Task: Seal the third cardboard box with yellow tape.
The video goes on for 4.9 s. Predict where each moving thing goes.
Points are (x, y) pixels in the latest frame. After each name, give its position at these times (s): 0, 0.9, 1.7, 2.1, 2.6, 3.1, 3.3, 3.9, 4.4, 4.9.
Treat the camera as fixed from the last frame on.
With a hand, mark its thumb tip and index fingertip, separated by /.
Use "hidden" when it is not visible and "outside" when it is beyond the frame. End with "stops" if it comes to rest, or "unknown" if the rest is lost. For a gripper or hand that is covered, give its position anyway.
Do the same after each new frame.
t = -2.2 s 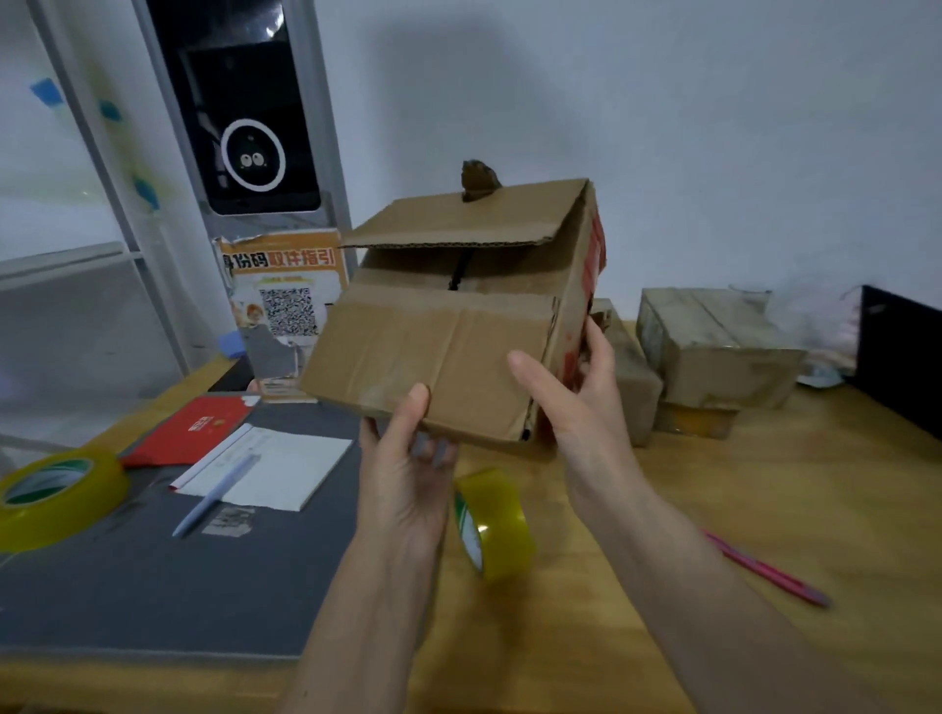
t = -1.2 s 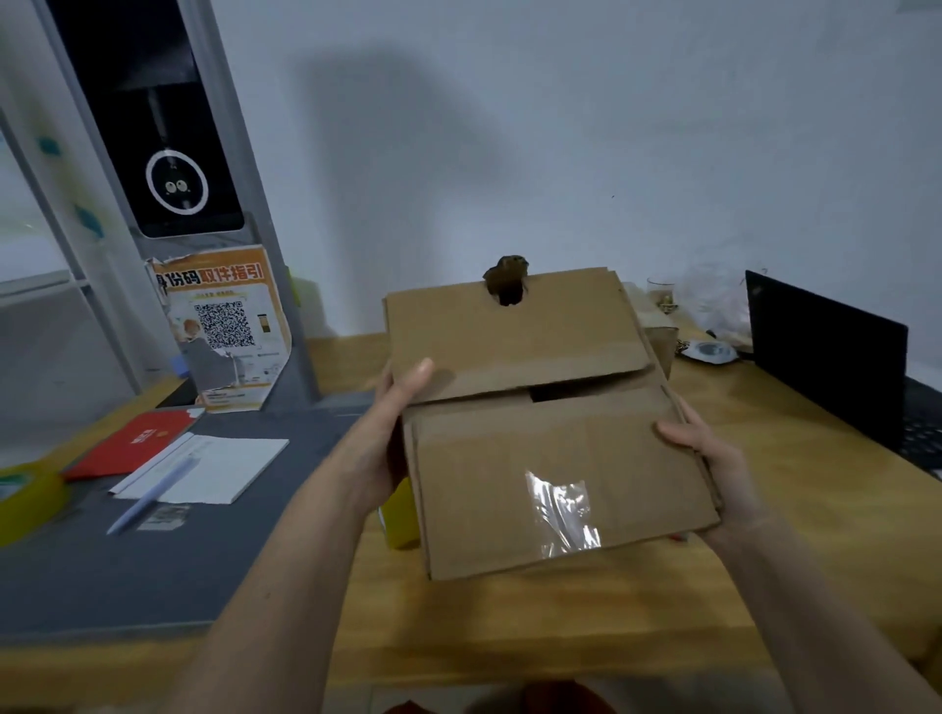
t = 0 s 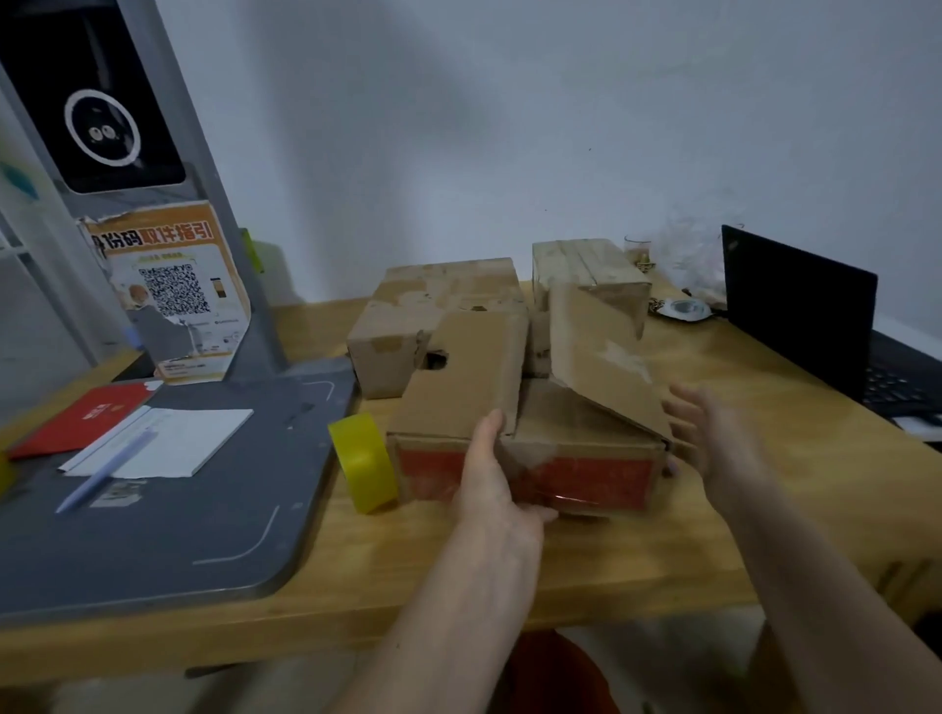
cardboard box with red printed sides: (527, 409) (483, 447) (478, 441) (482, 444) (466, 451) (449, 454) (440, 456) (441, 467) stops
yellow tape roll: (364, 462) (364, 462) (364, 462) (364, 462) (364, 462) (364, 462) (364, 462) (368, 463) (397, 348) (411, 335)
left hand: (520, 408)/(511, 445) (477, 468)/(416, 425) (505, 464)/(418, 403) (508, 475)/(429, 403) (488, 483)/(420, 412) (378, 462)/(293, 412) (392, 501)/(317, 418) (394, 517)/(341, 419) (370, 431)/(342, 313) (370, 410)/(386, 402)
right hand: (687, 387)/(660, 390) (517, 404)/(542, 379) (477, 417)/(519, 378) (481, 419)/(516, 381) (460, 427)/(471, 390) (429, 427)/(438, 385) (417, 433)/(424, 387) (370, 472)/(363, 407) (389, 347)/(391, 340) (397, 351)/(405, 337)

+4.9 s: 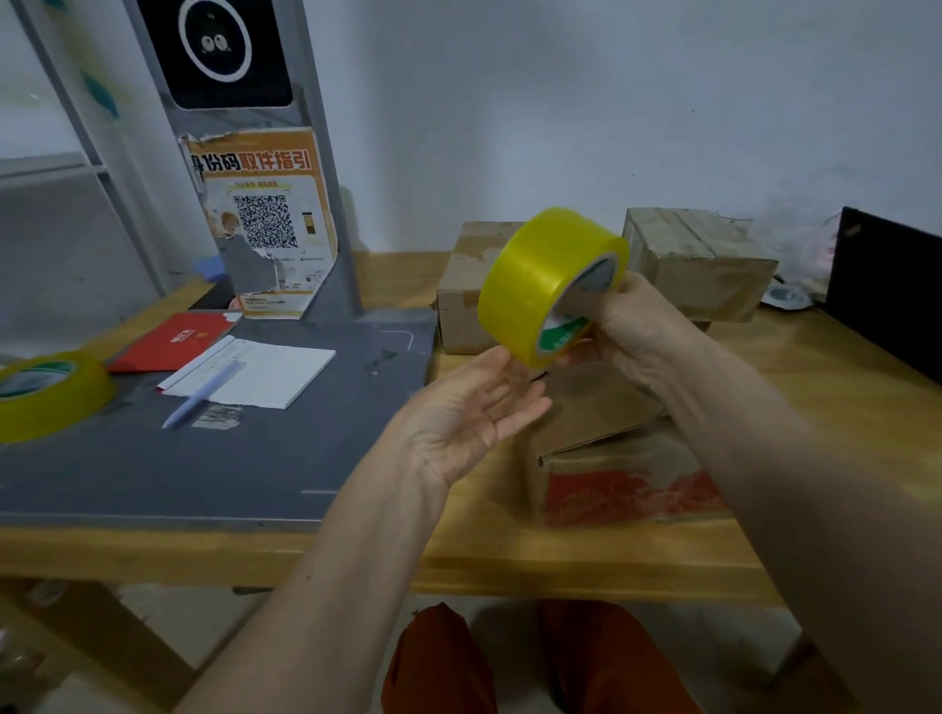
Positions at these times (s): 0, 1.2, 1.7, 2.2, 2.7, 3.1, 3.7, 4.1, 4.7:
cardboard box with red printed sides: (648, 434) (643, 428) (648, 422) (663, 421) (664, 423) (666, 423) (662, 421) (673, 425) (677, 415)
yellow tape roll: (552, 287) (587, 328) (591, 330) (590, 331) (632, 332) (624, 335) (618, 335) (622, 333) (697, 328)
left hand: (518, 360)/(526, 354) (514, 370)/(507, 384) (505, 368)/(516, 399) (591, 401)/(547, 342) (588, 410)/(534, 339) (615, 426)/(553, 367) (664, 464)/(563, 363) (674, 462)/(569, 358) (674, 440)/(556, 346)
right hand: (537, 302)/(544, 288) (596, 318)/(588, 324) (598, 322)/(596, 320) (592, 326)/(591, 327) (653, 320)/(655, 328) (641, 322)/(650, 327) (633, 327)/(643, 328) (643, 326)/(648, 328) (710, 308)/(707, 314)

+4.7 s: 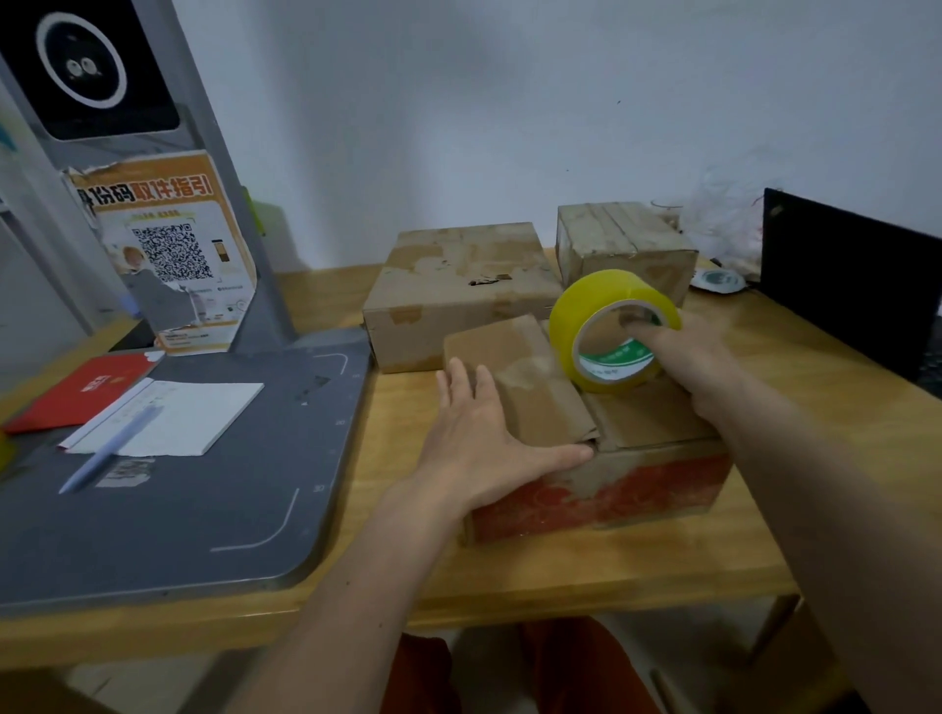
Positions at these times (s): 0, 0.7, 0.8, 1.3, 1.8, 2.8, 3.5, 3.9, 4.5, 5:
cardboard box with red printed sides: (586, 430) (543, 442) (543, 443) (542, 445) (544, 441) (541, 435) (541, 433) (515, 440) (551, 400) (524, 408)
yellow tape roll: (614, 330) (560, 343) (566, 342) (575, 340) (605, 342) (725, 365) (706, 400) (683, 400) (579, 182) (523, 198)
left hand: (591, 453)/(476, 361) (541, 493)/(508, 385) (548, 490)/(508, 379) (564, 486)/(517, 375) (621, 474)/(533, 377) (669, 471)/(562, 378) (701, 469)/(658, 379) (501, 389)/(441, 366) (470, 377)/(517, 418) (524, 296)/(461, 203)
right hand: (624, 309)/(624, 314) (565, 326)/(571, 345) (567, 343)/(571, 349) (588, 323)/(594, 346) (611, 346)/(624, 346) (736, 351)/(730, 355) (709, 403)/(711, 394) (687, 407)/(695, 400) (591, 210)/(593, 202) (554, 205)/(551, 193)

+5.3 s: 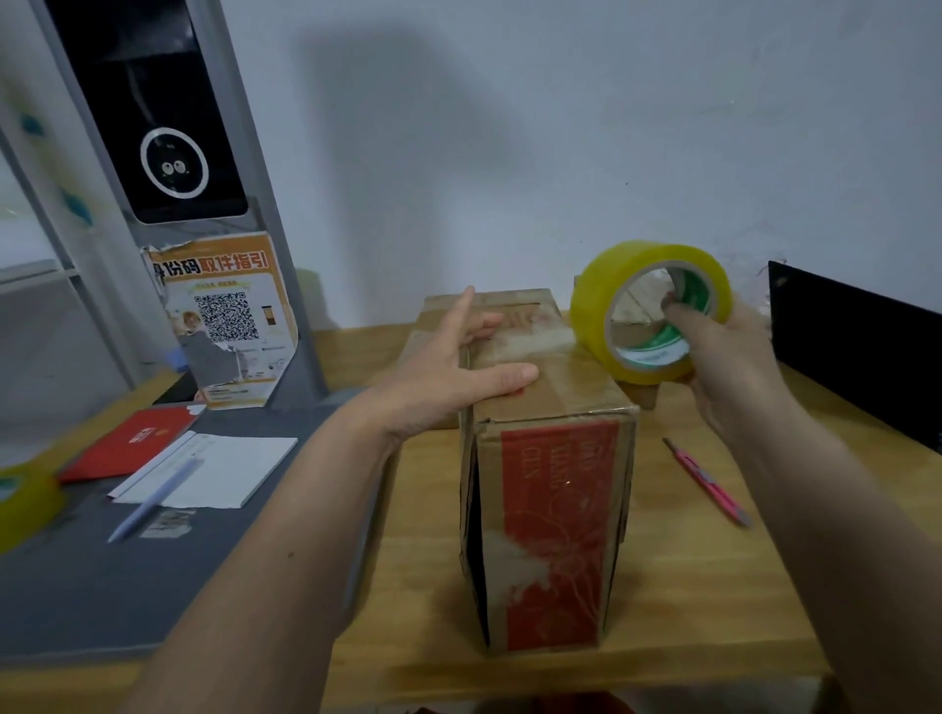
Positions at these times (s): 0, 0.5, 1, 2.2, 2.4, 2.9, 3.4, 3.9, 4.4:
cardboard box with red printed sides: (545, 471) (548, 486) (529, 494) (565, 514) (563, 511) (562, 511) (567, 513) (578, 509) (561, 510)
yellow tape roll: (651, 312) (642, 310) (637, 361) (444, 442) (445, 442) (602, 416) (598, 416) (664, 409) (650, 416)
left hand: (533, 369)/(473, 286) (616, 376)/(570, 335) (618, 394)/(534, 323) (470, 507)/(459, 467) (492, 518)/(462, 468) (482, 504)/(459, 451) (594, 500)/(507, 425) (593, 498)/(501, 423) (604, 491)/(515, 423)
right hand: (659, 296)/(658, 284) (602, 350)/(586, 339) (607, 403)/(597, 382) (468, 426)/(475, 428) (467, 431)/(476, 428) (614, 398)/(615, 385) (604, 422)/(607, 417) (688, 392)/(680, 383) (653, 419)/(651, 438)

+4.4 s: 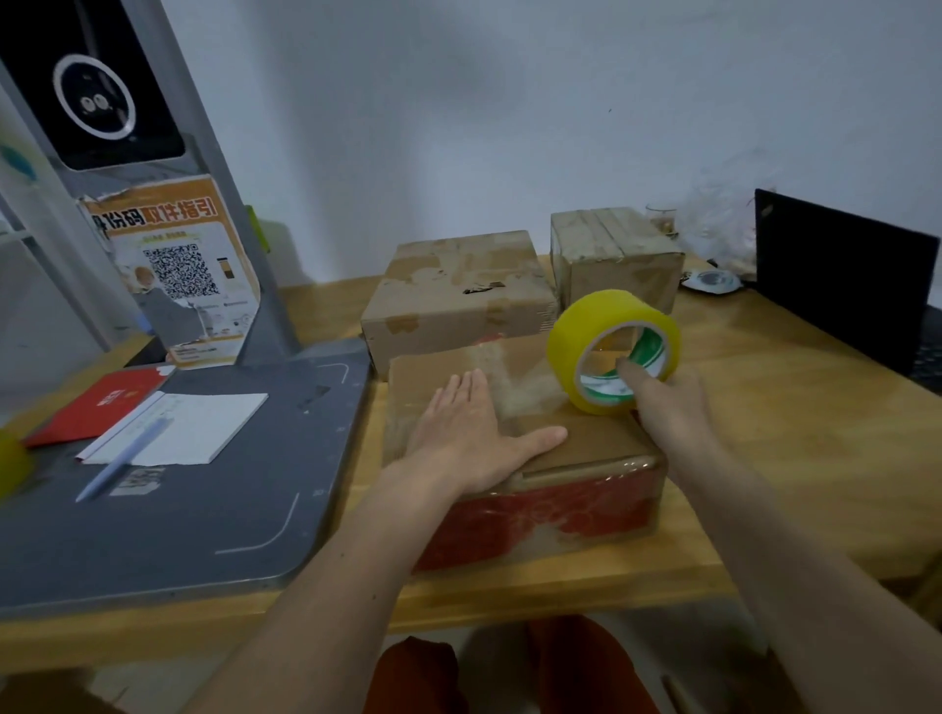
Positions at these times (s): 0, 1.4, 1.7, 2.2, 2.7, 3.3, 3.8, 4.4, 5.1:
cardboard box with red printed sides: (523, 449) (465, 464) (466, 467) (479, 436) (556, 405) (550, 408) (528, 414) (474, 359) (500, 376)
yellow tape roll: (614, 352) (630, 417) (629, 409) (625, 314) (529, 197) (582, 200) (540, 203) (491, 182) (525, 222)
left hand: (562, 428)/(478, 366) (567, 443)/(544, 388) (454, 413)/(391, 389) (432, 379)/(383, 375) (562, 268)/(495, 210) (555, 287)/(479, 226) (498, 293)/(428, 252) (448, 319)/(349, 290) (524, 385)/(375, 368)
right hand: (616, 355)/(614, 374) (645, 413)/(647, 406) (621, 432)/(638, 427) (593, 347)/(588, 351) (555, 211)/(555, 209) (598, 214)/(600, 223) (535, 245)/(532, 257) (513, 190)/(508, 222) (522, 196)/(499, 219)

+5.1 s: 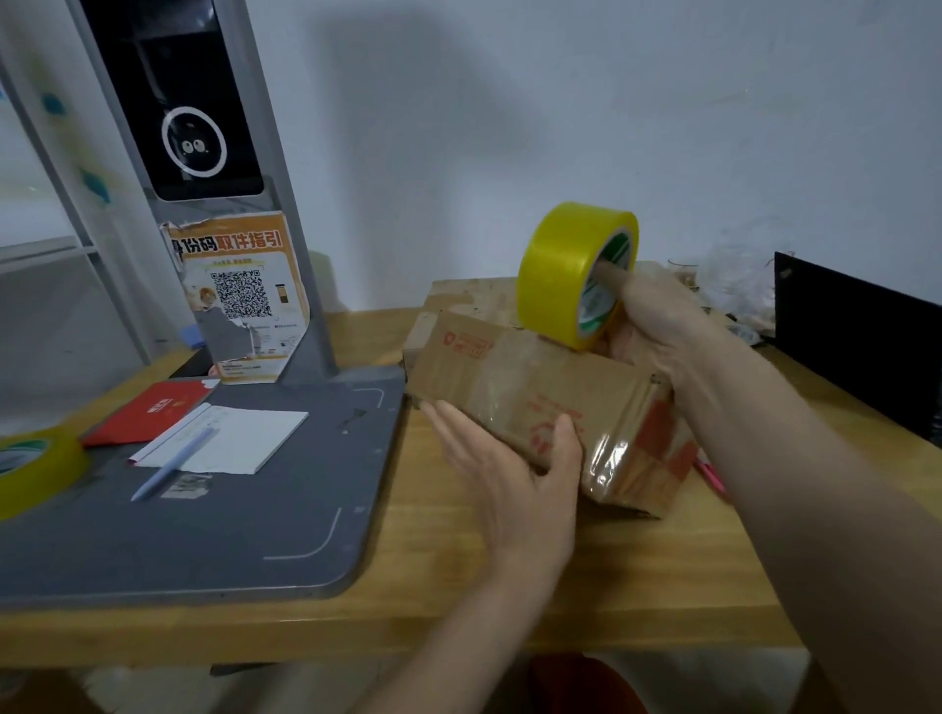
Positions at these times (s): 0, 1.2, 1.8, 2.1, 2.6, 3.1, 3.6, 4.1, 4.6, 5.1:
cardboard box with red printed sides: (552, 409) (567, 485) (567, 485) (567, 485) (567, 485) (567, 485) (567, 485) (567, 485) (568, 471) (558, 465)
yellow tape roll: (578, 275) (586, 410) (588, 405) (585, 405) (587, 407) (584, 406) (581, 403) (523, 383) (476, 374) (424, 383)
pink utility knife: (711, 477) hidden (692, 470) (733, 435) (650, 508) (642, 508) (641, 511) (723, 444) (741, 542) (741, 542)
left hand: (580, 418)/(437, 394) (629, 437)/(575, 368) (623, 408)/(584, 377) (619, 411)/(585, 378) (624, 412)/(591, 382) (623, 423)/(572, 374) (623, 421)/(568, 370) (568, 380)/(539, 361) (507, 369)/(486, 358) (458, 367)/(441, 364)
right hand: (577, 253)/(555, 271) (585, 387)/(569, 353) (703, 482)/(705, 472) (725, 445)/(727, 448) (671, 516)/(643, 475) (660, 510)/(658, 508) (650, 510)/(652, 496) (751, 455)/(738, 425) (527, 546)/(540, 487) (534, 526)/(544, 487)

